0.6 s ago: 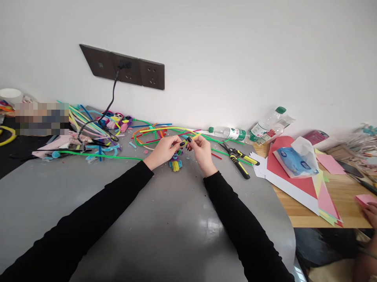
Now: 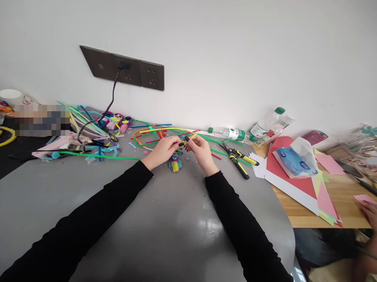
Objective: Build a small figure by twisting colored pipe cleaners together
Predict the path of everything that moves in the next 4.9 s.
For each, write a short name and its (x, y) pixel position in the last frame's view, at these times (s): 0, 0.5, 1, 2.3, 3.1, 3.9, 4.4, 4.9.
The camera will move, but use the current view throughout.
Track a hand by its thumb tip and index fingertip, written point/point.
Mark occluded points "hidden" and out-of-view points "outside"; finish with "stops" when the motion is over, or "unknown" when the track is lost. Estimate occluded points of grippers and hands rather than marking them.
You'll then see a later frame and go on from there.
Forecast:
left hand: (179, 144)/(178, 148) (180, 145)/(179, 149) (181, 144)/(177, 149) (185, 139)/(179, 141) (180, 140)/(174, 141) (184, 140)/(179, 142) (184, 138)/(180, 141) (187, 142)/(181, 144)

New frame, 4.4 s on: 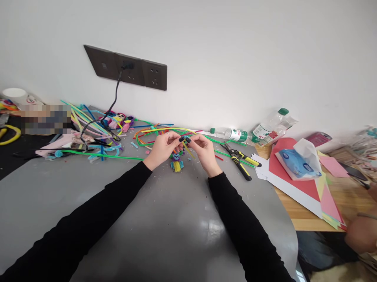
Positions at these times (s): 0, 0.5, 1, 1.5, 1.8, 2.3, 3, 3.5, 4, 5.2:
left hand: (187, 139)/(182, 142) (189, 142)/(183, 144) (186, 140)/(182, 140) (185, 137)/(181, 138) (183, 135)/(178, 135) (189, 143)/(184, 149) (192, 153)/(184, 158) (184, 148)/(183, 151) (184, 143)/(186, 145) (185, 141)/(181, 147)

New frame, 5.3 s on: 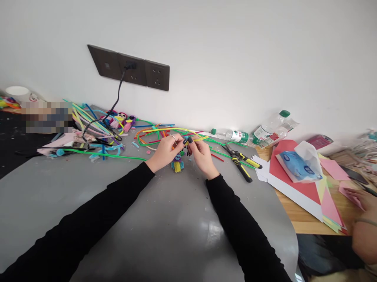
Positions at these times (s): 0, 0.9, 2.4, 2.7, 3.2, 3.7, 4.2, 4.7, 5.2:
black and yellow pliers: (239, 159) (239, 159) (239, 159) (239, 159) (239, 159) (239, 161) (248, 158) (205, 164) (204, 165)
left hand: (184, 141)/(180, 148) (183, 145)/(179, 149) (185, 141)/(186, 142) (185, 141)/(184, 143) (180, 142)/(182, 144) (178, 138)/(179, 138) (180, 139)/(179, 140) (185, 140)/(183, 140) (186, 143)/(184, 143)
right hand: (188, 139)/(189, 149) (188, 139)/(190, 149) (193, 138)/(193, 139) (189, 139)/(190, 141) (189, 138)/(188, 139) (242, 170)/(242, 156) (251, 165)/(249, 160) (199, 168)/(204, 167) (199, 171)/(203, 170)

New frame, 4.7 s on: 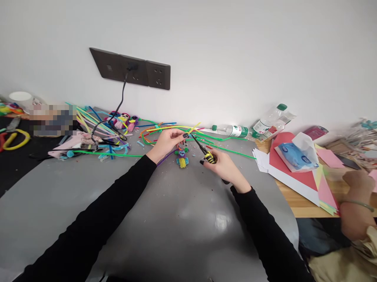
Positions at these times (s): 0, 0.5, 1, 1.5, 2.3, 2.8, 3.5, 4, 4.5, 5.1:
black and yellow pliers: (209, 157) (208, 159) (208, 160) (220, 151) (239, 152) stops
short yellow pipe cleaner with blue wrap: (190, 132) (191, 135) (190, 136) (183, 136) (183, 139) (184, 135) (182, 135) (182, 135) (184, 136) (189, 139)
left hand: (189, 136)/(187, 137) (190, 140)/(188, 139) (190, 141)/(188, 141) (183, 139)/(182, 139) (180, 142)/(183, 143) (183, 134)/(184, 133) (182, 132)/(178, 134) (182, 133)/(179, 136) (188, 137)/(181, 141) (189, 143)/(186, 144)
right hand: (204, 162)/(208, 161) (203, 164)/(207, 163) (204, 166)/(208, 166) (218, 158)/(219, 153) (200, 139)/(197, 140) (189, 139)/(188, 140) (188, 141)/(183, 140) (187, 141)/(182, 141) (187, 137)/(186, 132) (193, 131)/(195, 135)

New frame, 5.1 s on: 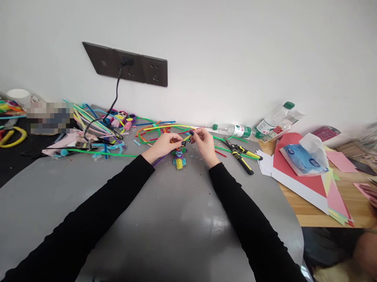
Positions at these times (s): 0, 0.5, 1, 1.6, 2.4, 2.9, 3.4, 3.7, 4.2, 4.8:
left hand: (186, 143)/(183, 144) (183, 140)/(180, 142) (185, 137)/(182, 139) (182, 138)/(178, 140) (181, 140)/(179, 141) (182, 135)/(180, 137) (181, 139)/(179, 140) (181, 140)/(180, 142) (180, 132)/(180, 137) (180, 138)/(180, 139)
right hand: (191, 131)/(193, 135) (187, 137)/(183, 139) (188, 137)/(183, 139) (185, 140)/(182, 142) (188, 140)/(181, 141) (183, 141)/(179, 143) (187, 141)/(182, 142) stops

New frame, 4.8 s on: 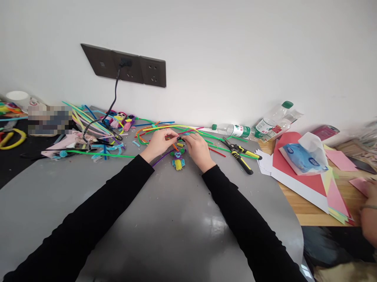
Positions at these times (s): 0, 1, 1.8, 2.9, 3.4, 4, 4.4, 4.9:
black and yellow pliers: (239, 153) (239, 153) (239, 153) (239, 153) (238, 154) (241, 151) (249, 151) (206, 153)
short yellow pipe cleaner with blue wrap: (180, 137) (181, 137) (181, 139) (180, 132) (180, 132) (181, 133) (181, 132) (180, 127)
small yellow pipe cleaner coil: hidden hidden hidden (214, 172) (195, 142) stops
left hand: (179, 138)/(179, 139) (181, 136)/(179, 138) (183, 141)/(179, 142) (178, 135)/(176, 135) (178, 134)/(176, 135) (179, 137)/(177, 136) (181, 135)/(177, 136) (179, 129)/(175, 131)
right hand: (185, 139)/(180, 140) (185, 139)/(181, 140) (185, 141)/(182, 143) (216, 170)/(208, 166) (239, 162)/(241, 148) (248, 162)/(250, 152) (261, 159)/(260, 150) (205, 158)/(208, 153)

